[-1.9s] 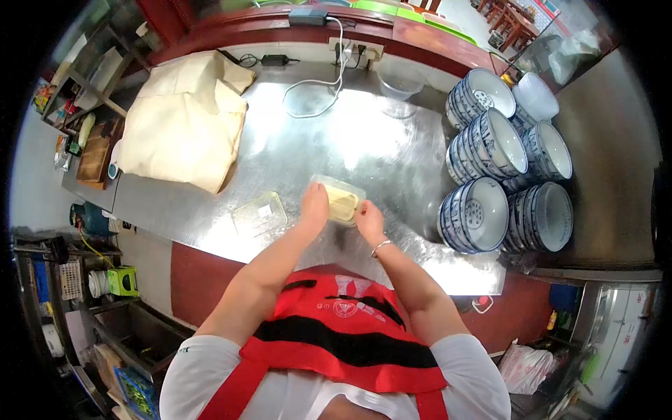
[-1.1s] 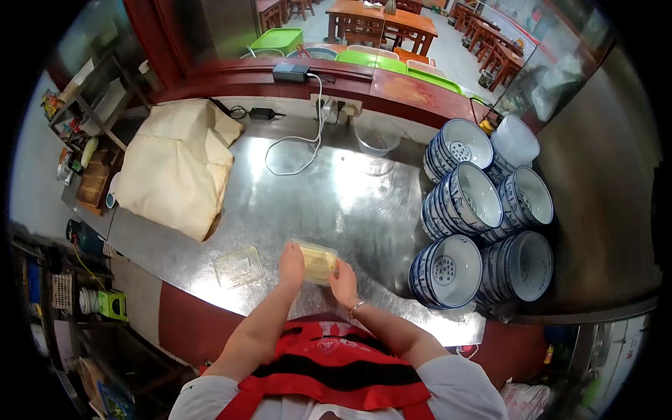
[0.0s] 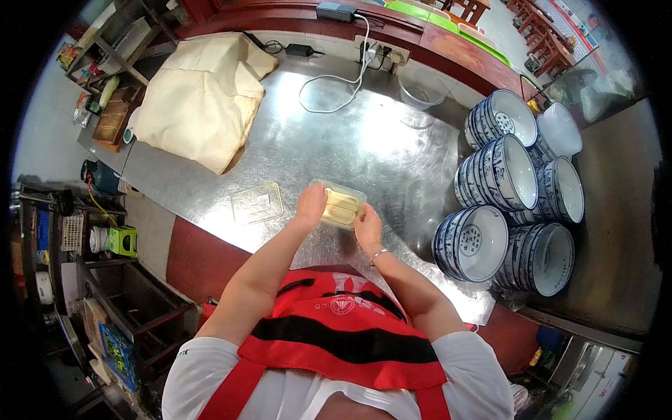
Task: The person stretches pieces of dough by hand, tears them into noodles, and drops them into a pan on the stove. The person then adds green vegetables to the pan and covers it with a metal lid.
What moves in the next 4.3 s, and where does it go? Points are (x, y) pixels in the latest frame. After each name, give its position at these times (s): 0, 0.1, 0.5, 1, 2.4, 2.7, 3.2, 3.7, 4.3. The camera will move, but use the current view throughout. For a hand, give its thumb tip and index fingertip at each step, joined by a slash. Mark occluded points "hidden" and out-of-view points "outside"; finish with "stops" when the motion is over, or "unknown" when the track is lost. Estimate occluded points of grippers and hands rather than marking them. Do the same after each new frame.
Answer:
pale dough strip: (341, 202) (341, 200) (336, 196) (326, 187) (237, 270) (211, 288) (145, 247) (203, 236) (134, 282)
left hand: (328, 193)/(323, 189) (329, 193)/(324, 190) (328, 186)/(327, 188) (311, 176)/(319, 178) (165, 329)/(167, 324) (163, 348)/(165, 346) (116, 325)/(119, 320) (133, 292)/(136, 288) (117, 272)/(121, 268)
right hand: (359, 216)/(361, 207) (359, 216)/(361, 207) (360, 215)/(364, 206) (360, 206)/(365, 199) (339, 192)/(342, 189) (271, 207)/(274, 206) (211, 133)/(212, 140) (281, 114)/(278, 116) (253, 146)/(254, 143)

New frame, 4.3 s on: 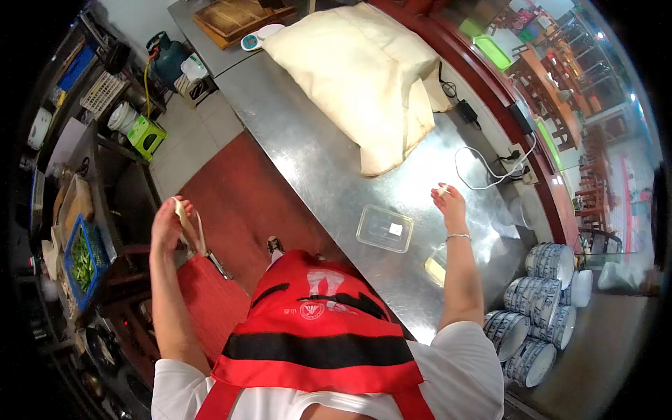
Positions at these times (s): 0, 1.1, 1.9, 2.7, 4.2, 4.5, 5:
pale dough strip: (189, 226) (96, 295) (75, 353) (66, 369) hidden hidden hidden
left hand: (171, 199)/(180, 197) (75, 271)/(76, 265) (59, 349)/(61, 344) (65, 372)/(64, 361) unknown
right hand: (440, 189)/(437, 185) (88, 284)/(77, 263) (73, 352)/(73, 351) unknown

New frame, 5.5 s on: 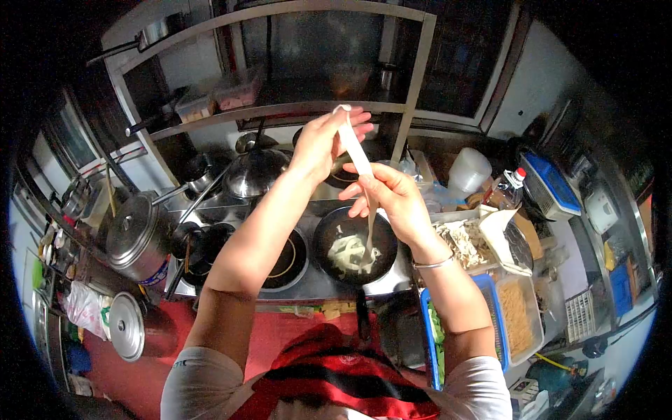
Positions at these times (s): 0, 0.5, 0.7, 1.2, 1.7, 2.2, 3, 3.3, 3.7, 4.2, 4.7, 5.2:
pale dough strip: (363, 168) (378, 180) (375, 189) (397, 161) (365, 190) (389, 189) (369, 220) (394, 213) (387, 177) (385, 166) (370, 173) (353, 167)
left hand: (342, 108)/(356, 107) (341, 110)/(351, 109) (360, 134)/(375, 136) (366, 183)/(379, 186) (343, 173)/(364, 173) (379, 156)/(396, 142) (376, 166)/(383, 167) (378, 163)/(387, 165) (370, 163)/(391, 182) (354, 197)/(366, 197) (329, 220)/(336, 222) (313, 215)/(321, 216)
right hand: (364, 176)/(347, 170) (389, 166)/(365, 162) (404, 132)/(376, 126) (420, 112)/(417, 107) (418, 138)/(414, 136) (401, 185)/(377, 187) (354, 254)/(338, 242) (383, 205)/(356, 187) (394, 135)/(375, 126) (393, 123)/(390, 113) (385, 117)/(386, 105) (363, 121)/(358, 117)

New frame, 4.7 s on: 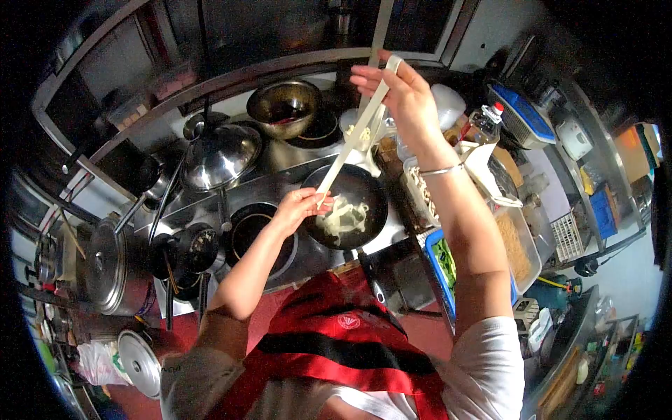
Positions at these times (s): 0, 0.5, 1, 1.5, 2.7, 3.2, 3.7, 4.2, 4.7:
pale dough strip: (357, 131) (333, 127) (320, 151) (337, 221) (355, 217) stops
handful of leafy greens: hidden hidden hidden hidden hidden hidden (475, 271) (497, 238) (384, 176)
left hand: (322, 194)/(328, 193) (301, 193)/(309, 191) (291, 208)/(296, 207) (308, 219)/(307, 215) (326, 202)/(323, 202) (464, 283)/(468, 258) (475, 283)/(474, 271) (489, 251)/(488, 245) (385, 180)/(382, 176)
right hand: (387, 68)/(380, 53) (353, 75)/(342, 70) (338, 111)/(339, 99) (367, 214)/(364, 211) (403, 326)/(403, 323) (411, 382)/(410, 379) outside/(417, 419) (433, 398)/(433, 396) (424, 377)/(423, 374)

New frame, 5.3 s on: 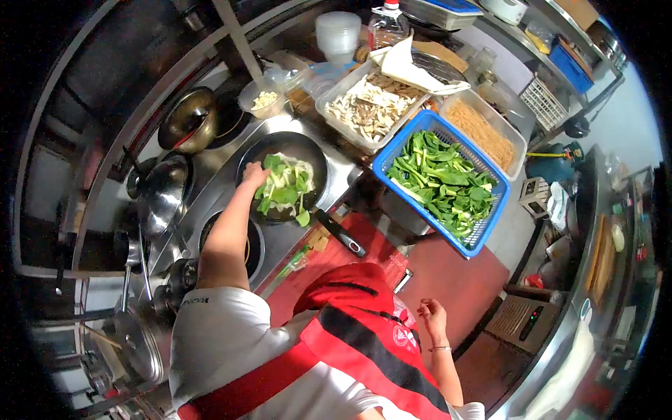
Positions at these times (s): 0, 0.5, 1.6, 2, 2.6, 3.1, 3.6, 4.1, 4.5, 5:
left hand: (269, 168)/(261, 165) (434, 180)/(437, 163) (293, 220)/(287, 202) (294, 201)/(295, 205) (442, 259)/(443, 252) (439, 410)/(436, 400) outside outside stops
right hand: (424, 306)/(422, 303) (435, 333)/(435, 332) (437, 310)/(435, 308) (429, 307)/(428, 305) (417, 364)/(415, 364) outside outside stops

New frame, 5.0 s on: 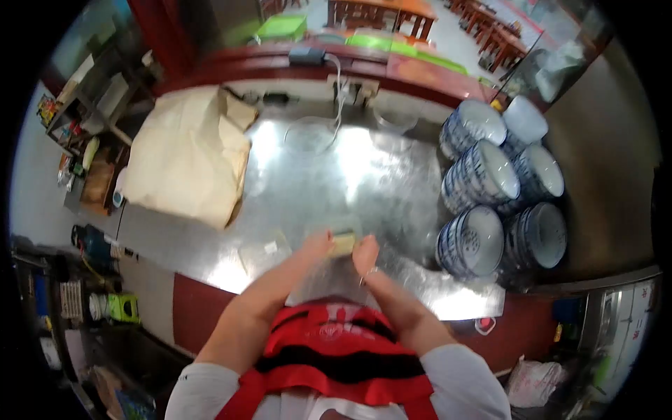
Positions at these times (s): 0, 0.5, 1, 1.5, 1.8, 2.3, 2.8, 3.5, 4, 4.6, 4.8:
pale dough strip: (342, 245) (331, 224) (180, 266) (144, 318) (147, 304) (182, 291) (310, 296) (492, 372) (565, 371) (598, 346) (604, 342)
clear rectangular plastic container: (336, 239) (330, 234) (318, 231) (318, 231) (318, 231) (314, 229) (366, 285) (488, 369) (534, 414) (557, 405) (569, 392)
clear plastic lid with white label: (264, 253) (264, 253) (264, 253) (257, 263) (314, 226) (316, 226) (362, 278) (481, 360) (529, 412) (553, 406) (564, 393)
left hand: (332, 241)/(329, 238) (323, 215)/(328, 214) (172, 261)/(176, 258) (135, 315)/(136, 313) (135, 307)/(137, 304) (163, 292)/(165, 289) (293, 298)/(297, 293) (507, 374)/(506, 369) (576, 375)/(575, 370) (606, 348)/(605, 346) (612, 341)/(611, 340)
right hand: (360, 242)/(362, 242) (354, 239)/(357, 240) (277, 267)/(281, 248) (267, 277)/(249, 244) (295, 252)/(297, 211) (323, 250)/(322, 212) (370, 305)/(376, 271) (483, 374)/(499, 365) (532, 416)/(536, 418) (558, 404)/(557, 408) (570, 390)/(569, 395)

